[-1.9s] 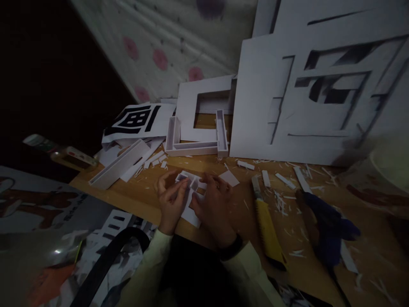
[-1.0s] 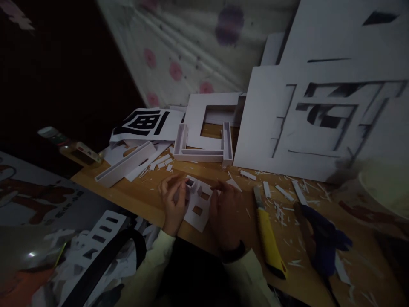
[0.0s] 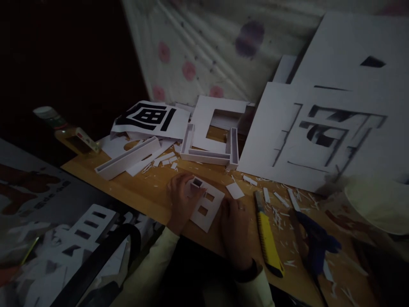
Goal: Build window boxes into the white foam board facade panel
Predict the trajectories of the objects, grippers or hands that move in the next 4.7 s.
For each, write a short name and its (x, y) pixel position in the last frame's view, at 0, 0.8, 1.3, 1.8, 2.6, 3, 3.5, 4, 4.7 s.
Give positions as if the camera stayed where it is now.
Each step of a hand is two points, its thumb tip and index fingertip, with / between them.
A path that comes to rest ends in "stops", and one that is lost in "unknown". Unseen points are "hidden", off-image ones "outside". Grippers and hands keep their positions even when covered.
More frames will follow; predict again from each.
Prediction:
white foam facade panel with four windows: (205, 204) (202, 201) (203, 198) (201, 198) (192, 186) stops
yellow utility knife: (267, 237) (267, 237) (267, 237) (267, 237) (267, 237) (267, 237) (267, 223) (266, 228) (275, 221)
small white foam board piece: (235, 190) (235, 190) (235, 190) (235, 190) (235, 190) (235, 190) (235, 190) (238, 190) (256, 228)
thin white foam sliver: hidden hidden hidden (226, 207) (238, 220) (247, 237) hidden hidden hidden
left hand: (202, 185)/(194, 176) (192, 181)/(191, 176) (191, 181)/(190, 175) (188, 184)/(184, 174) (184, 209)/(187, 206) (216, 213)/(229, 203) (235, 215)/(244, 208) (237, 195)/(239, 184) (251, 236)/(260, 219)
right hand: (226, 202)/(222, 202) (208, 192)/(215, 180) (210, 196)/(221, 181) (229, 211)/(231, 207) (242, 233)/(237, 223) (263, 252)/(251, 235) (266, 244)/(265, 231) (268, 239)/(275, 233) (258, 227)/(262, 222)

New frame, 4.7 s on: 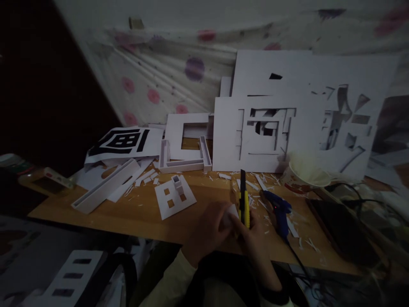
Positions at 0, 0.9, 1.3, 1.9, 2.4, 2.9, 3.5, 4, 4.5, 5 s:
yellow utility knife: (245, 205) (237, 217) (225, 220) (238, 214) (225, 218) (221, 214) stops
small white foam board piece: (231, 214) (210, 196) stops
left hand: (229, 223)/(232, 205) (205, 198)/(207, 195) (203, 198)/(203, 196) (203, 199)/(204, 190) (205, 200)/(210, 196) (204, 201)/(208, 196) (206, 199)/(207, 197) stops
right hand: (231, 213)/(236, 208) (233, 227)/(235, 207) (228, 231)/(219, 208) (232, 221)/(238, 205) (230, 236)/(217, 210) (224, 230)/(216, 213) (220, 219)/(213, 212) (216, 221)/(211, 211) (213, 222)/(211, 208) (213, 228)/(210, 208)

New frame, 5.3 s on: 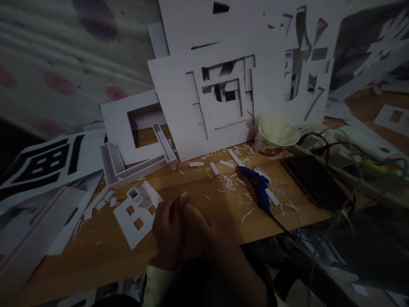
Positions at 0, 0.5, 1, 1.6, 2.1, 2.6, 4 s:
yellow utility knife: (197, 212) (198, 212) (196, 212) (193, 211) (192, 209) hidden (206, 191)
small white foam board piece: (184, 196) (183, 195) (184, 196) (183, 196) (185, 195) (174, 163) (144, 209)
left hand: (177, 202)/(178, 200) (176, 202)/(178, 200) (176, 201)/(178, 199) (177, 201)/(179, 199) (183, 192)/(185, 191) (168, 152)/(166, 150) (146, 213)/(148, 209)
right hand: (190, 236)/(183, 210) (198, 234)/(188, 209) (197, 233)/(187, 207) (200, 231)/(188, 207) (201, 230)/(189, 206) unknown

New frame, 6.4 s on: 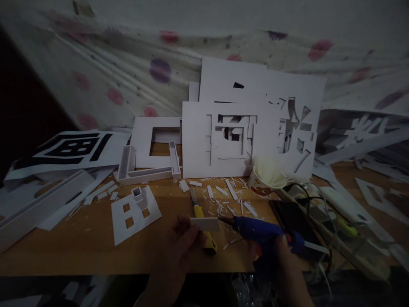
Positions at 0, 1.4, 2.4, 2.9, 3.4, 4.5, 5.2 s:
blue hot glue gun: (263, 234) hidden (261, 241) (251, 214) stops
small white foam board piece: (205, 224) (198, 221) (196, 218) (171, 216) (125, 210) (142, 209) (143, 208)
left hand: (198, 225)/(192, 224) (190, 224)/(183, 223) (190, 224)/(184, 222) (161, 219)/(157, 218) (115, 212)/(113, 210) (135, 213)/(139, 210) (137, 212)/(141, 210)

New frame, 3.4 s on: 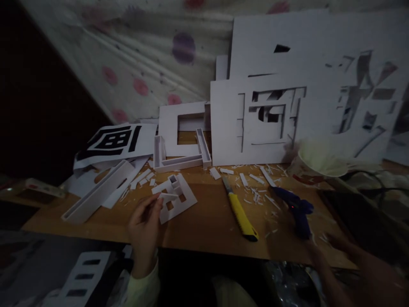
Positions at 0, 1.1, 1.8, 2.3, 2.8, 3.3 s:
small white foam board piece: (168, 197) (180, 196) stops
left hand: (161, 198)/(158, 196) (175, 199)/(178, 196) (177, 199)/(179, 196) stops
right hand: (310, 242)/(317, 235) (182, 235)/(184, 215) stops

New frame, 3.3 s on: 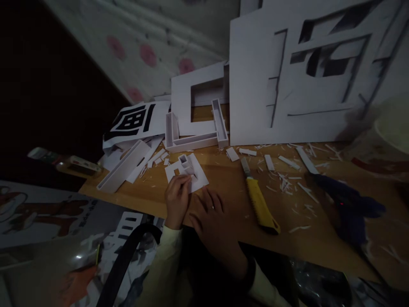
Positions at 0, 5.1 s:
left hand: (187, 180)/(191, 180) (177, 181)/(177, 185)
right hand: (192, 214)/(195, 195) (212, 196)/(218, 191)

